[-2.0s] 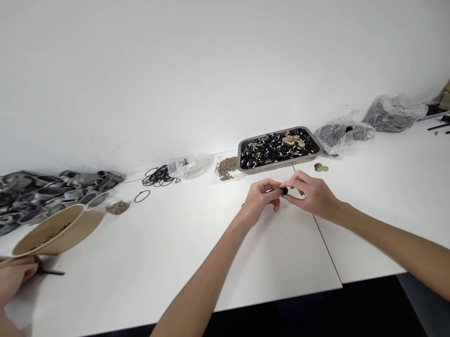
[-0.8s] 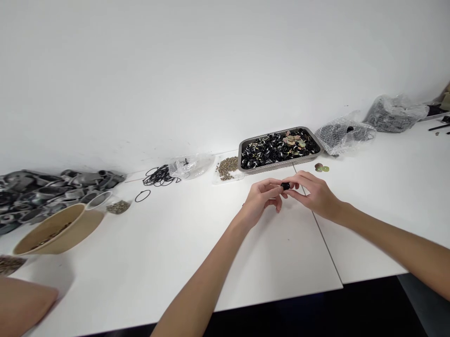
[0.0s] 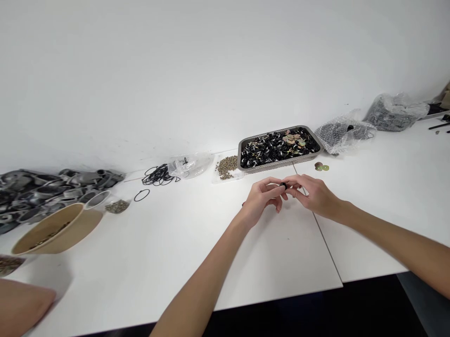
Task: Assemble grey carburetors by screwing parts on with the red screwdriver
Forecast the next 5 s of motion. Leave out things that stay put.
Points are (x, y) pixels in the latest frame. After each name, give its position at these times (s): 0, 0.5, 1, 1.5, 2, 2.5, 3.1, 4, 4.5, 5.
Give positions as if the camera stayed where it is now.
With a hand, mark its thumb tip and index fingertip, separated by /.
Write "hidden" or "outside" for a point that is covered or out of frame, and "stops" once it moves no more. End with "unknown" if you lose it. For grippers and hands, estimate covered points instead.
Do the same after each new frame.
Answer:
left hand: (288, 187)/(285, 186) (287, 186)/(286, 192) (289, 188)/(285, 190) (289, 187)/(286, 190) (285, 185)/(283, 186) (282, 185)/(280, 183) (290, 191)/(285, 185) (285, 193)/(289, 183) (287, 195)/(289, 185) (291, 196)/(291, 188)
right hand: (288, 188)/(282, 182) (284, 192)/(284, 186) (287, 194)/(283, 189) (286, 195)/(284, 189) (293, 174)/(291, 170) (279, 154)/(279, 154) (287, 190)/(284, 187) (286, 192)/(286, 190) (287, 189)/(293, 197) (287, 191)/(294, 199)

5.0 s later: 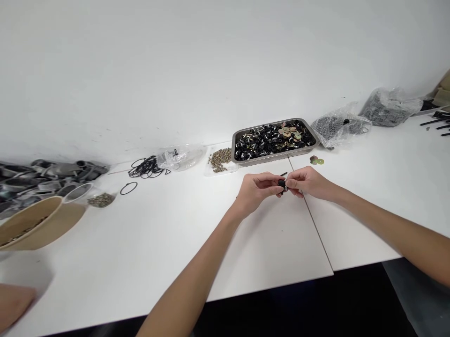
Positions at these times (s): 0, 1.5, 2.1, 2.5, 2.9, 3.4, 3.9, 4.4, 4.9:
small black cylindrical cap: (282, 184) (278, 173) (280, 175) (281, 178) (281, 179) (283, 172) (280, 178) (284, 181) (284, 183)
left hand: (286, 189)/(286, 181) (283, 180)/(280, 171) (285, 181)/(281, 174) (286, 184)/(281, 176) (285, 183)/(280, 177) (284, 178)/(276, 166) (279, 177)/(280, 172) (285, 181)/(279, 177) (285, 181)/(279, 183)
right hand: (282, 184)/(289, 192) (282, 182)/(279, 170) (287, 182)/(281, 175) (288, 185)/(285, 180) (285, 187)/(284, 181) (285, 179)/(287, 174) (283, 184)/(279, 174) (280, 187)/(280, 181) (280, 188)/(280, 184)

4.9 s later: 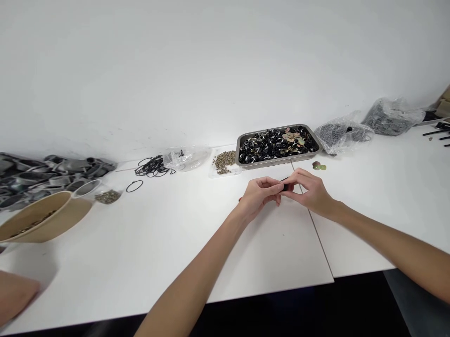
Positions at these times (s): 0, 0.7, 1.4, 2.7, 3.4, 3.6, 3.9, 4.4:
left hand: (288, 185)/(282, 187) (285, 185)/(283, 181) (285, 184)/(279, 184) (288, 182)/(279, 187) (284, 183)/(278, 185) (284, 183)/(278, 186) (281, 179)/(277, 182) (285, 180)/(279, 182)
right hand: (283, 192)/(283, 188) (286, 189)/(281, 186) (282, 192)/(280, 190) (287, 187)/(277, 185) (284, 188)/(282, 193) (284, 188)/(283, 196) (286, 183)/(280, 187) (284, 194)/(287, 197)

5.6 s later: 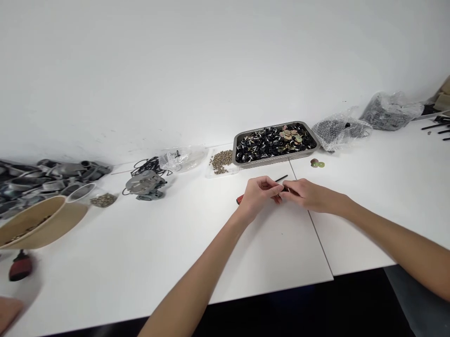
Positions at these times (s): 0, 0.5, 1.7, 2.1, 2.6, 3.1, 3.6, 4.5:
left hand: (288, 186)/(279, 190) (288, 187)/(281, 180) (289, 196)/(289, 189) (290, 197)/(290, 192) (289, 196)/(291, 187) (287, 192)/(287, 182) (288, 192)/(288, 182) (287, 188)/(283, 187)
right hand: (282, 193)/(288, 201) (289, 188)/(279, 190) (286, 189)/(279, 189) (285, 189)/(283, 190) (287, 189)/(282, 189) (286, 189)/(278, 186) (286, 188)/(281, 185) (284, 189)/(282, 190)

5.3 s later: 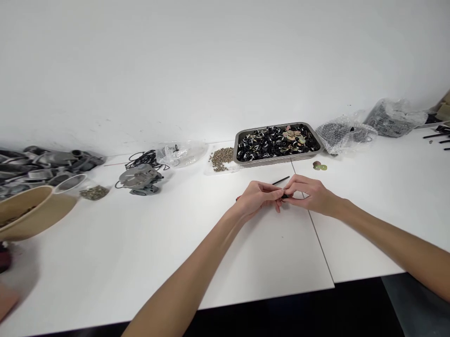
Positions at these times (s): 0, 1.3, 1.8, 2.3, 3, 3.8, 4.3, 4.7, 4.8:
small black cylindrical cap: (285, 196) hidden (288, 193) (285, 188) (284, 186) (289, 187) stops
left hand: (288, 192)/(288, 196) (295, 195)/(286, 194) (293, 191)/(286, 189) (291, 189)/(283, 183) (288, 191)/(286, 180) (260, 178)/(264, 177) (250, 147)/(252, 148) unknown
right hand: (287, 199)/(286, 199) (282, 199)/(282, 200) (282, 197)/(285, 198) (286, 190)/(282, 192) (284, 187)/(278, 183) (286, 186)/(286, 184) stops

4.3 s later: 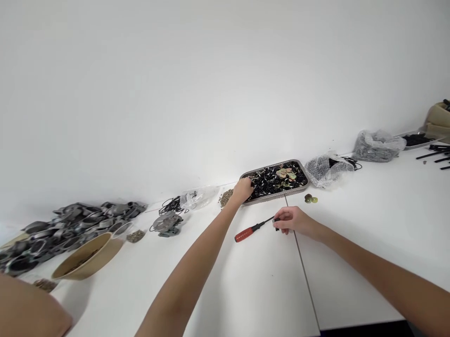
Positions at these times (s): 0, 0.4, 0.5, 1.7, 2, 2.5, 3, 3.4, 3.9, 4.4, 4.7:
small black cylindrical cap: (276, 225) (277, 224) (277, 224) (274, 227) (272, 229) (273, 231) (272, 229) (273, 229) (273, 225) (267, 235) (270, 234)
right hand: (271, 225)/(275, 222) (272, 224)/(275, 221) (272, 224)/(275, 221) (271, 234)/(272, 225) (270, 237)/(270, 228) (271, 237)/(270, 231) (272, 232)/(267, 229) (273, 231)/(267, 230) (270, 232)/(273, 221) (266, 240)/(266, 231) (273, 237)/(265, 232)

